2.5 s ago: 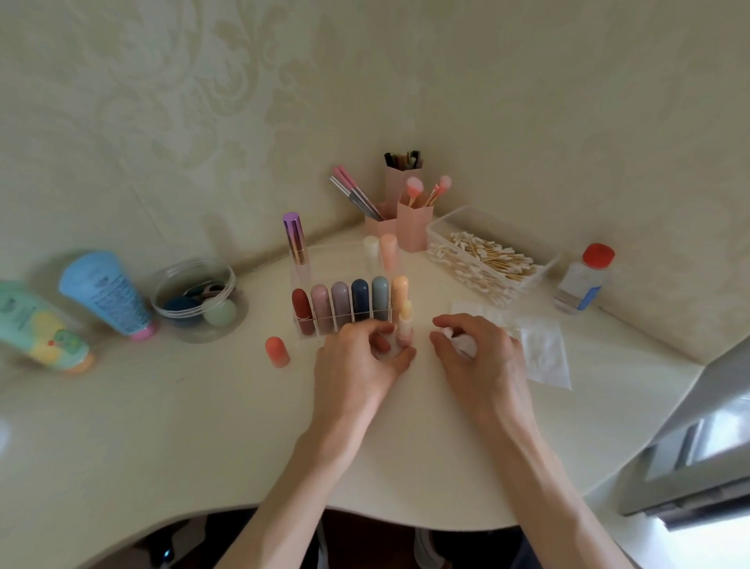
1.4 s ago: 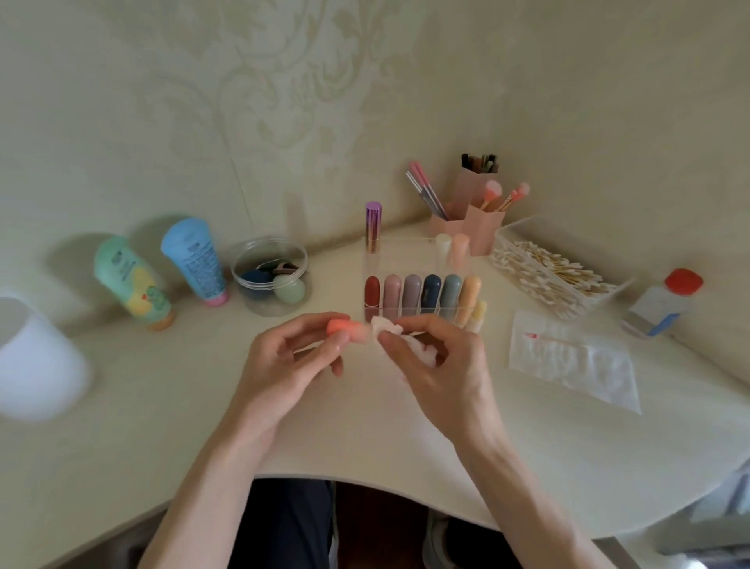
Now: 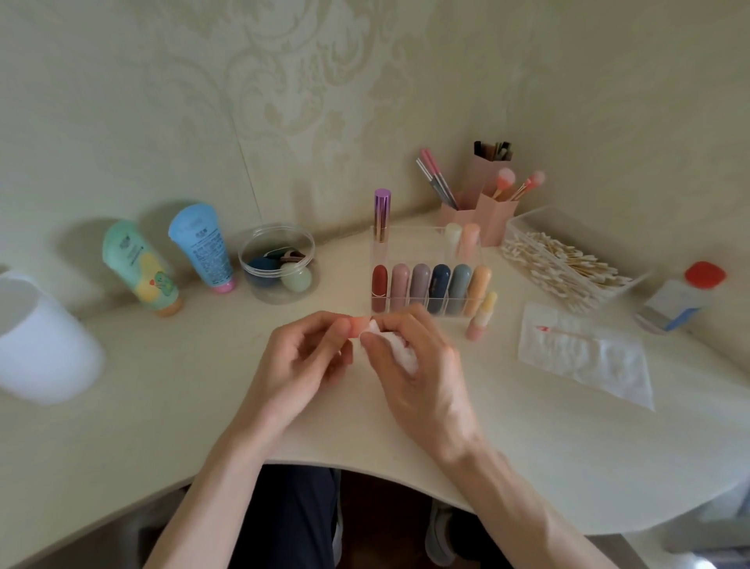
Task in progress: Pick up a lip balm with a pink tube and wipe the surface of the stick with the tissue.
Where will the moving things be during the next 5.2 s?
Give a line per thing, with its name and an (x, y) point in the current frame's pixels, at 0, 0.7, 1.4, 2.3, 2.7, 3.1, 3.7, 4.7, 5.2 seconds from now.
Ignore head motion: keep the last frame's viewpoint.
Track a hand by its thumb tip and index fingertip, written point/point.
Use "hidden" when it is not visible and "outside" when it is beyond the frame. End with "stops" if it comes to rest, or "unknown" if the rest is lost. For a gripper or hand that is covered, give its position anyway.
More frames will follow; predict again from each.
coral lip balm cap: (355, 326) (356, 325) (352, 327) (359, 325) (357, 325) (357, 326) (359, 326) (335, 309) (453, 348)
crumpled stained tissue: (395, 346) (399, 344) (395, 346) (400, 347) (398, 347) (400, 347) (397, 346) (397, 348) (374, 320)
left hand: (343, 320)/(360, 325) (354, 326)/(360, 313) (357, 333)/(357, 318) (351, 320)/(359, 314) (352, 323)/(357, 313) (358, 334)/(354, 314) (349, 324)/(359, 331) (342, 308)/(342, 305) (454, 361)/(454, 343)
right hand: (371, 337)/(371, 336) (373, 333)/(369, 340) (368, 333)/(364, 345) (371, 334)/(369, 335) (371, 333)/(367, 339) (373, 333)/(367, 338) (372, 336)/(370, 338) (376, 345)/(382, 317) (471, 365)/(469, 356)

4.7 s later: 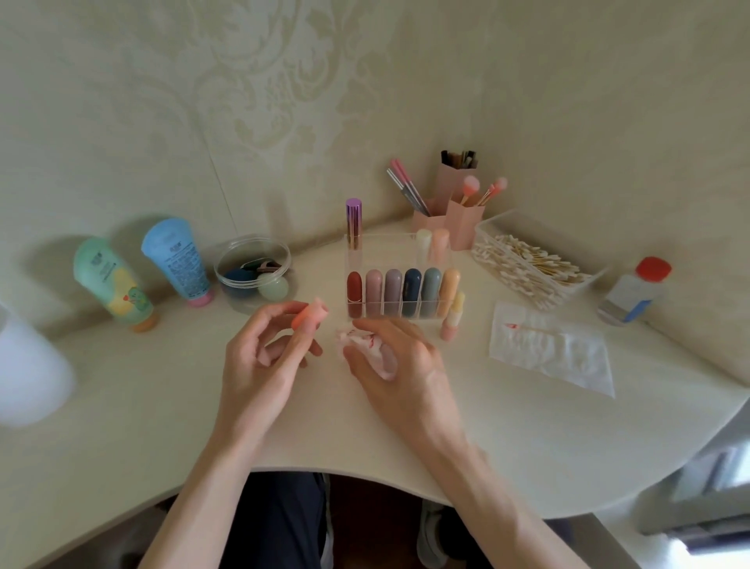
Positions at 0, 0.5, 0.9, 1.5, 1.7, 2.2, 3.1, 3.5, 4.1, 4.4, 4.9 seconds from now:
coral lip balm cap: (309, 316) (428, 347) (447, 346) (375, 337) (342, 340) (331, 338) (329, 345) (334, 351) (324, 339) (284, 348) (301, 339)
crumpled stained tissue: (370, 351) (346, 322) stops
pink-tipped cotton swab: (533, 331) (533, 331) (532, 329) (481, 329) (409, 331) (371, 334) (360, 352) (366, 344) (377, 343) stops
left hand: (316, 314)/(316, 311) (425, 359)/(425, 343) (442, 361)/(448, 340) (372, 347)/(380, 328) (344, 343)/(356, 333) (330, 347)/(339, 334) (323, 353)/(340, 341) (327, 357)/(347, 343) (322, 347)/(329, 327) (297, 361)/(288, 355) (305, 344)/(287, 308)
right hand: (352, 349)/(357, 322) (443, 364)/(441, 355) (546, 330)/(544, 327) (503, 329)/(492, 331) (423, 331)/(422, 334) (384, 332)/(385, 333) (374, 350)/(369, 350) (382, 340)/(378, 340) (389, 343)/(385, 346) stops

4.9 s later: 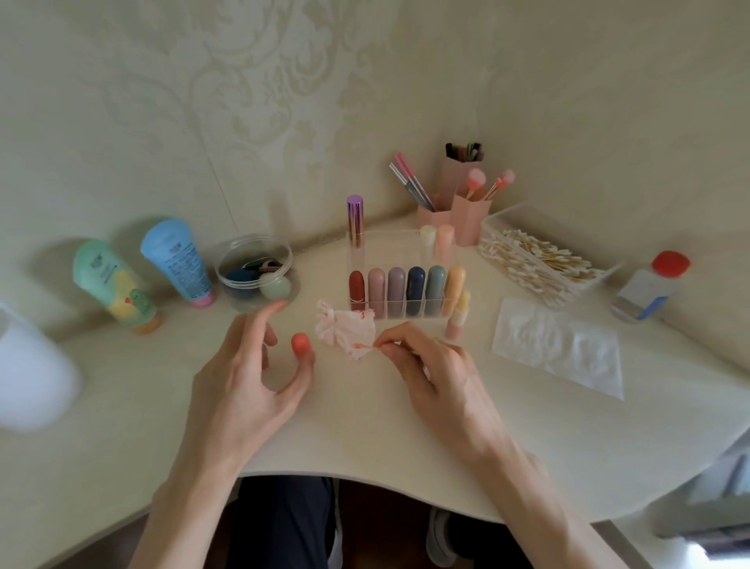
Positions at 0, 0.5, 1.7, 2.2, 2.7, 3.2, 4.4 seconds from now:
pink lip balm tube: (458, 317) (458, 317) (369, 323) (369, 329) (363, 327) (366, 332) (368, 337)
pink-tipped cotton swab: (377, 345) (471, 359) (392, 340) (389, 349) (394, 345) (384, 349) (380, 354)
left hand: (306, 345)/(287, 309) (425, 366)/(418, 334) (377, 349)/(381, 347) (371, 357)/(378, 351) (367, 352)/(376, 343) (371, 354)/(383, 349) (367, 357)/(367, 345)
right hand: (390, 345)/(382, 348) (485, 358)/(476, 363) (401, 337)/(402, 342) (398, 348)/(392, 360) (410, 341)/(404, 357) (396, 350)/(389, 355) (395, 349)/(381, 344)

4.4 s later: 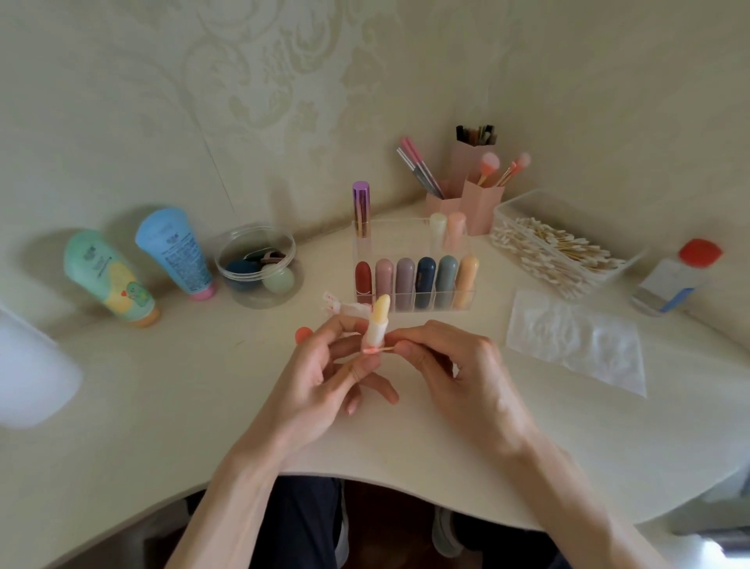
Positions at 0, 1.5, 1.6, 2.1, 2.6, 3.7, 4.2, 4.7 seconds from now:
pink lip balm tube: (376, 331) (369, 322) (368, 318) (377, 325) (376, 325) (373, 328) (369, 325) (437, 320)
pink-tipped cotton swab: (389, 348) (392, 340) (391, 341) (388, 344) (387, 345) (389, 347) (409, 333) (503, 322)
left hand: (376, 352)/(375, 339) (369, 344)/(389, 334) (369, 343)/(382, 327) (384, 357)/(394, 346) (373, 347)/(382, 340) (377, 350)/(385, 338) (375, 343)/(387, 334) (445, 346)/(440, 329)
right hand: (405, 344)/(390, 338) (407, 340)/(398, 343) (408, 340)/(399, 344) (405, 341)/(394, 344) (404, 343)/(393, 339) (408, 342)/(398, 339) (428, 326)/(419, 332) (505, 328)/(501, 323)

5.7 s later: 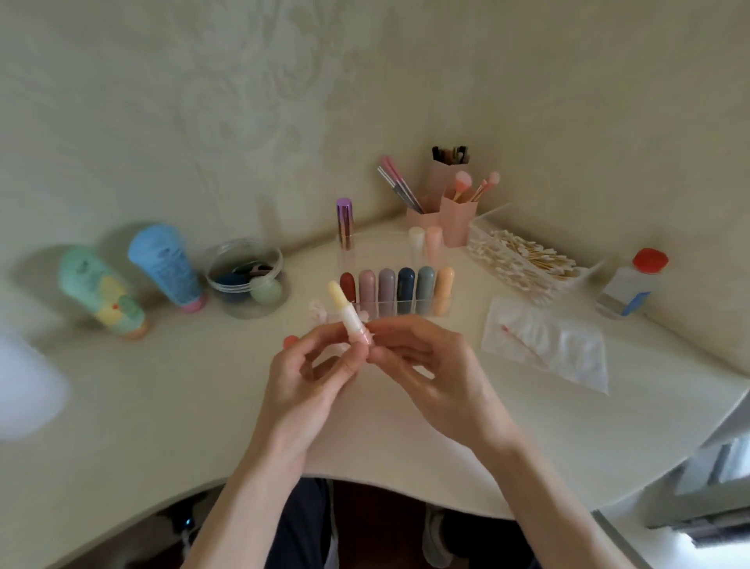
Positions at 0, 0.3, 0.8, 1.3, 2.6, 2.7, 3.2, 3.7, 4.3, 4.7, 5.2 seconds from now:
pink lip balm tube: (353, 320) (336, 329) (339, 341) (344, 351) (376, 349) (371, 348) (368, 354) (380, 246) (364, 228) (366, 247) (366, 255)
coral lip balm cap: (291, 343) (291, 343) (291, 343) hidden (308, 340) (320, 340) (343, 343) (357, 230) (364, 207) (365, 227) (364, 235)
left hand: (366, 338)/(366, 327) (350, 355)/(338, 323) (326, 342)/(341, 331) (340, 358)/(340, 354) (313, 341)/(308, 332) (318, 343)/(318, 331) (354, 352)/(351, 334) (366, 235)/(352, 227) (369, 214)/(361, 202) (371, 235)/(359, 221) (368, 238)/(360, 218)
right hand: (377, 352)/(371, 331) (359, 358)/(355, 342) (361, 367)/(354, 351) (352, 379)/(355, 350) (375, 365)/(394, 356) (372, 367)/(391, 355) (360, 369)/(367, 346) (390, 346)/(388, 317) (413, 338)/(400, 326) stops

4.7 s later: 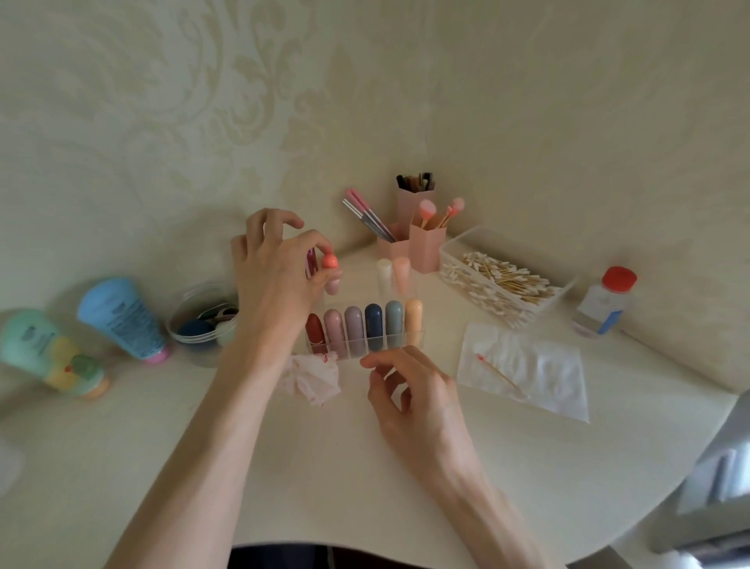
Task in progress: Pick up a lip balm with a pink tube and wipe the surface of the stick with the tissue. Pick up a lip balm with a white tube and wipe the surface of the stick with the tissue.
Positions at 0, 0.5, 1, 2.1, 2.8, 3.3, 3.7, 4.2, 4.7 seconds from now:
white lip balm tube: (386, 283) (386, 283) (384, 282) (373, 361) (356, 367) (336, 385) (332, 393) (323, 387) (317, 383)
translucent white lip balm cap: (384, 267) (384, 267) (382, 266) (306, 357) (280, 372) hidden hidden hidden hidden
left hand: (337, 271)/(323, 258) (334, 274)/(325, 254) (392, 269)/(381, 259) (311, 362)/(306, 348) (277, 387)/(267, 369) (320, 382)/(327, 375) (315, 390)/(333, 370) (310, 385)/(330, 373) (312, 388)/(327, 370)
right hand: (380, 379)/(365, 370) (382, 378)/(367, 369) (383, 381)/(368, 369) (370, 381)/(375, 359) (359, 388)/(362, 367) (357, 382)/(332, 366) (363, 368)/(355, 388) (340, 386)/(343, 393) (347, 381)/(335, 400)

